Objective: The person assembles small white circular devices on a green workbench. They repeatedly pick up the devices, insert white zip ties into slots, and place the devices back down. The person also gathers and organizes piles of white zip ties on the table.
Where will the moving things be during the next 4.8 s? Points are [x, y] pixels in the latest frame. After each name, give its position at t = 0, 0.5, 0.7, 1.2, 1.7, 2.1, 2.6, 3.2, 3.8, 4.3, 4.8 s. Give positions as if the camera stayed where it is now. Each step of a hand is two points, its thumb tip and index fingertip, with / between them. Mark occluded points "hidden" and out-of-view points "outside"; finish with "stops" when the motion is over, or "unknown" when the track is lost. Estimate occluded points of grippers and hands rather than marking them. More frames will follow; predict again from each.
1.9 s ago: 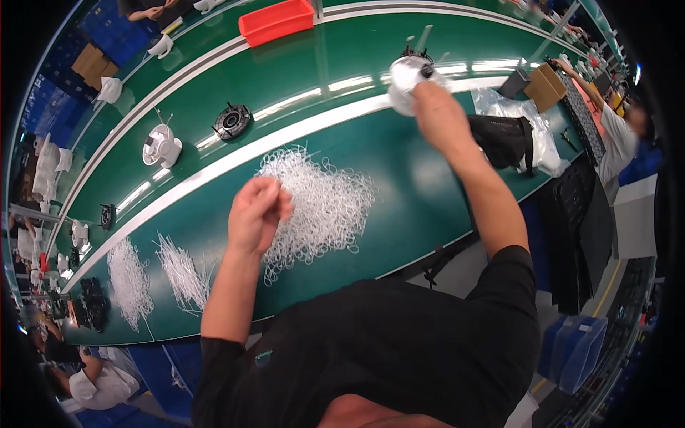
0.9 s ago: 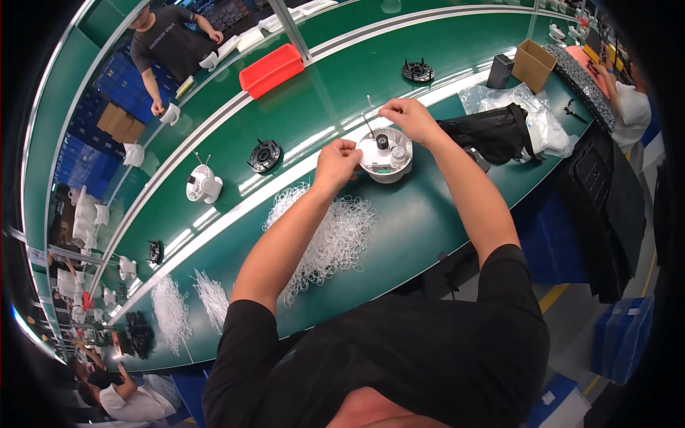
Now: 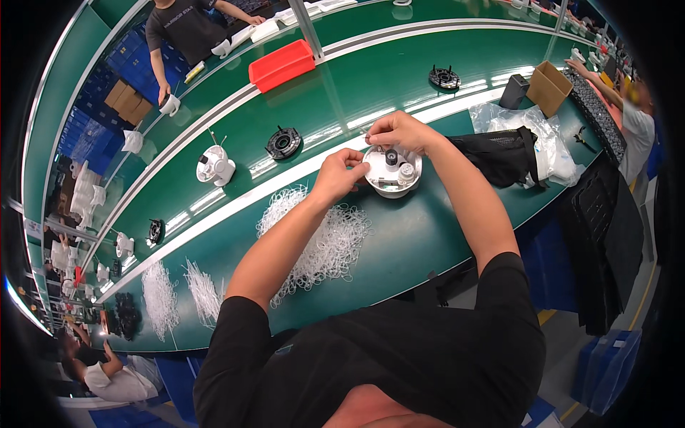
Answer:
white circular device: [393, 171] [392, 171] [392, 171] [392, 171] [393, 173] [386, 172] [384, 113] [467, 64] stops
white circular device: [215, 167] [215, 167] [215, 167] [215, 167] [215, 167] [215, 167] [215, 167] [271, 126] [377, 170] [382, 171] [382, 171]
left hand: [369, 165]/[363, 161] [351, 126]/[350, 120] [360, 129]/[358, 124] [375, 142]/[369, 144] [378, 154]/[373, 153] [370, 148]/[367, 149] [248, 139]/[240, 146] [278, 138]/[280, 134] [366, 168]/[368, 171] [332, 196]/[325, 192] [329, 197]/[326, 197]
right hand: [371, 140]/[367, 140] [371, 135]/[371, 139] [371, 136]/[371, 139] [378, 134]/[375, 135] [387, 145]/[385, 143] [396, 154]/[394, 148] [409, 105]/[413, 110] [403, 100]/[402, 105] [384, 135]/[381, 135] [393, 134]/[385, 134] [391, 136]/[386, 136]

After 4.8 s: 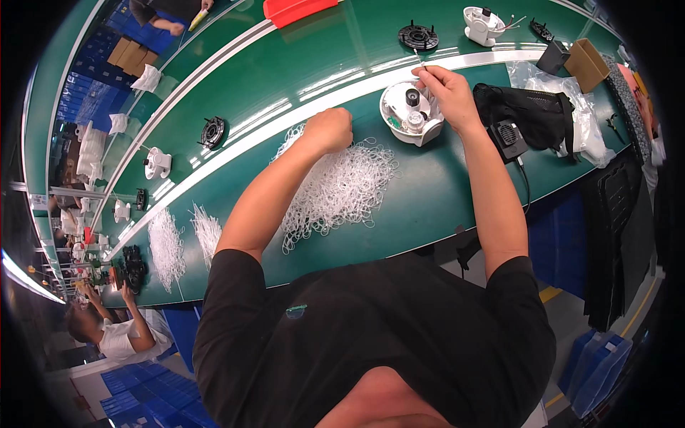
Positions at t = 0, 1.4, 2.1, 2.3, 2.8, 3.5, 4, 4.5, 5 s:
white circular device: [412, 111] [412, 111] [412, 111] [408, 109] [410, 108] [417, 102] [378, 33] [481, 2] [481, 2]
left hand: [346, 134]/[343, 133] [372, 66]/[375, 63] [398, 85]/[393, 87] [394, 90]/[392, 88] [392, 94]/[387, 94] [381, 98]/[377, 102] [354, 53]/[352, 59] [360, 133]/[357, 131] [286, 91]/[287, 90]
right hand: [420, 74]/[413, 73] [399, 81]/[397, 80] [403, 76]/[400, 76] [412, 65]/[404, 71] [405, 96]/[404, 90] [436, 72]/[431, 73] [425, 88]/[426, 85] stops

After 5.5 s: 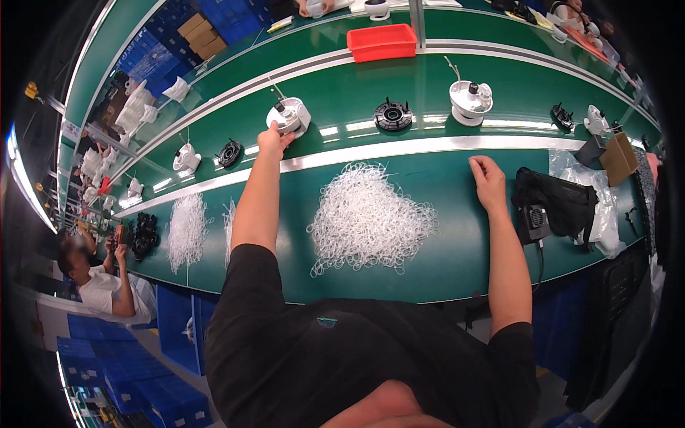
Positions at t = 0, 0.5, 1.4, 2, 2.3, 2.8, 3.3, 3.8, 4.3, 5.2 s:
white circular device: [289, 117] [384, 125] [455, 183] [455, 183] [455, 183] [455, 183] [459, 183] [459, 186] [461, 181] [466, 102]
left hand: [274, 122]/[279, 127] [358, 122]/[364, 125] [426, 146]/[423, 144] [448, 130]/[446, 131] [456, 143]/[452, 143] [457, 152]/[451, 153] [450, 163]/[450, 161] [449, 157]/[445, 154] [441, 162]/[436, 165] [428, 212]/[429, 203]
right hand: [473, 161]/[474, 160] [438, 142]/[440, 136] [468, 149]/[466, 147] [462, 150]/[459, 146] [464, 152]/[461, 147] [462, 152]/[460, 145] [481, 147]/[473, 153] [469, 170]/[469, 164] [491, 149]/[486, 148] [472, 164]/[472, 161]

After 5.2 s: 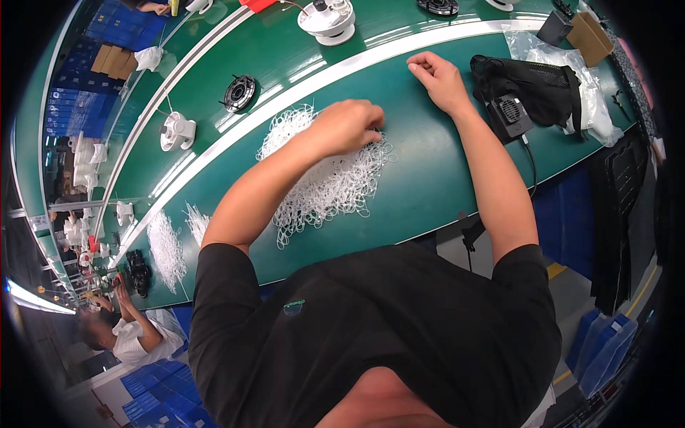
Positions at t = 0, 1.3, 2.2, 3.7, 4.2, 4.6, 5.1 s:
white circular device: [178, 132] [178, 132] [203, 104] [405, 88] stops
left hand: [376, 137]/[374, 127] [371, 126]/[367, 120] [194, 111]/[207, 113] [380, 95]/[384, 101] [380, 86]/[385, 94] [362, 44]/[362, 40] [398, 52]/[392, 43]
right hand: [412, 67]/[411, 63] [412, 67]/[410, 63] [413, 66]/[412, 62] [419, 53]/[408, 48] [422, 44]/[407, 40] [405, 44]/[393, 40] [406, 46]/[397, 36]

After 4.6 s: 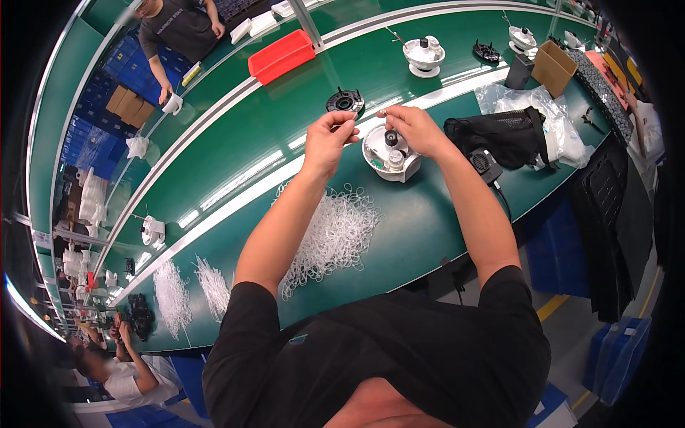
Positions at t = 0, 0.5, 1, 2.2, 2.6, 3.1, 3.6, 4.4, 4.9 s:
white circular device: [392, 153] [392, 153] [395, 154] [390, 155] [337, 104] [313, 101] stops
white circular device: [153, 231] [153, 231] [153, 231] [153, 231] [153, 231] [153, 231] [153, 231] [153, 231] [186, 192]
left hand: [353, 121]/[353, 117] [382, 126]/[378, 118] [379, 136]/[381, 132] [369, 135]/[362, 133] [318, 112]/[323, 115] [337, 151]/[328, 156] [359, 180]/[350, 181] [198, 192]/[207, 194] [194, 193]/[196, 191]
right hand: [387, 118]/[379, 115] [388, 120]/[381, 111] [400, 107]/[395, 111] [411, 115]/[407, 112] [404, 133]/[406, 132] [403, 137]/[405, 136] [403, 139]/[405, 137] [408, 140]/[410, 138] [405, 135]/[405, 132]

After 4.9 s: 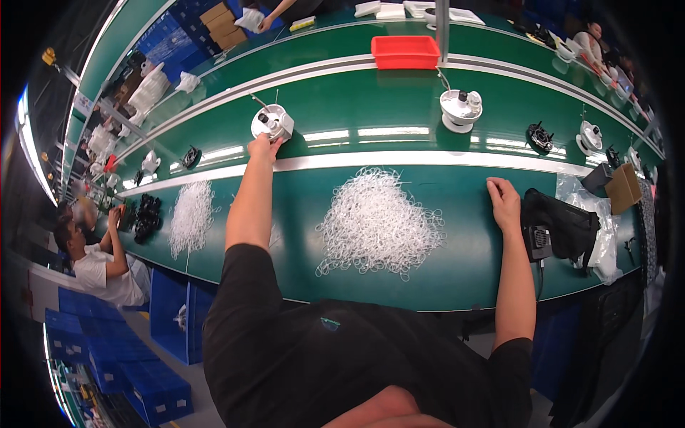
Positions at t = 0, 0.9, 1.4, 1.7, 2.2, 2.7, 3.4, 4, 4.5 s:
white circular device: [272, 125] [482, 210] [474, 208] [474, 208] [474, 208] [476, 206] [473, 208] [469, 180] [393, 108]
left hand: [266, 132]/[268, 132] [462, 197]/[455, 202] [472, 159]/[471, 149] [476, 173]/[475, 168] [476, 180]/[472, 177] [472, 186]/[472, 184] [467, 178]/[464, 175] [455, 163]/[453, 169] [377, 104]/[377, 112]
right hand: [490, 183]/[490, 180] [491, 174]/[490, 171] [484, 175]/[480, 173] [484, 177]/[480, 175] [484, 178]/[482, 171] [508, 176]/[500, 177] [486, 198]/[488, 193] [503, 183]/[498, 180] [495, 185]/[496, 179]

